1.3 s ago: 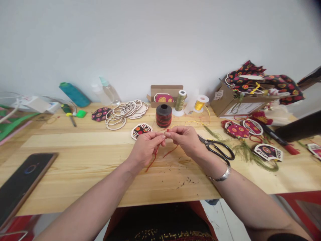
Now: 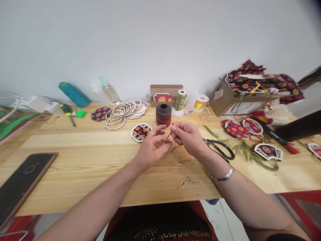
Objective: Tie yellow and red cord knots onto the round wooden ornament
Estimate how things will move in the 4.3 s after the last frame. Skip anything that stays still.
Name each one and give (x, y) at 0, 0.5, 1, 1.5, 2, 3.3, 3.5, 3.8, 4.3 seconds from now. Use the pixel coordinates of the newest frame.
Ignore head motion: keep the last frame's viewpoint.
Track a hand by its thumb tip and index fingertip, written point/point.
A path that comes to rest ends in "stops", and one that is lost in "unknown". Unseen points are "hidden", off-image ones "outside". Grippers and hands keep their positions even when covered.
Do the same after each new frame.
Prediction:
red cord: (169, 137) (168, 145) (167, 147) (167, 147) (163, 143) (161, 146) stops
thin yellow cord: (161, 137) (166, 133) stops
left hand: (171, 144)/(172, 145) (169, 137)/(170, 131) (169, 137)/(170, 137) (167, 138)/(169, 138) (164, 134)/(164, 134) (167, 136)/(168, 136) (168, 136)/(169, 138) (169, 137)/(170, 139) (168, 135)/(169, 136)
right hand: (170, 126)/(174, 133) (166, 132)/(168, 136) (165, 133)/(168, 136) (165, 134)/(167, 138) (168, 130)/(169, 139) (163, 133)/(165, 135) stops

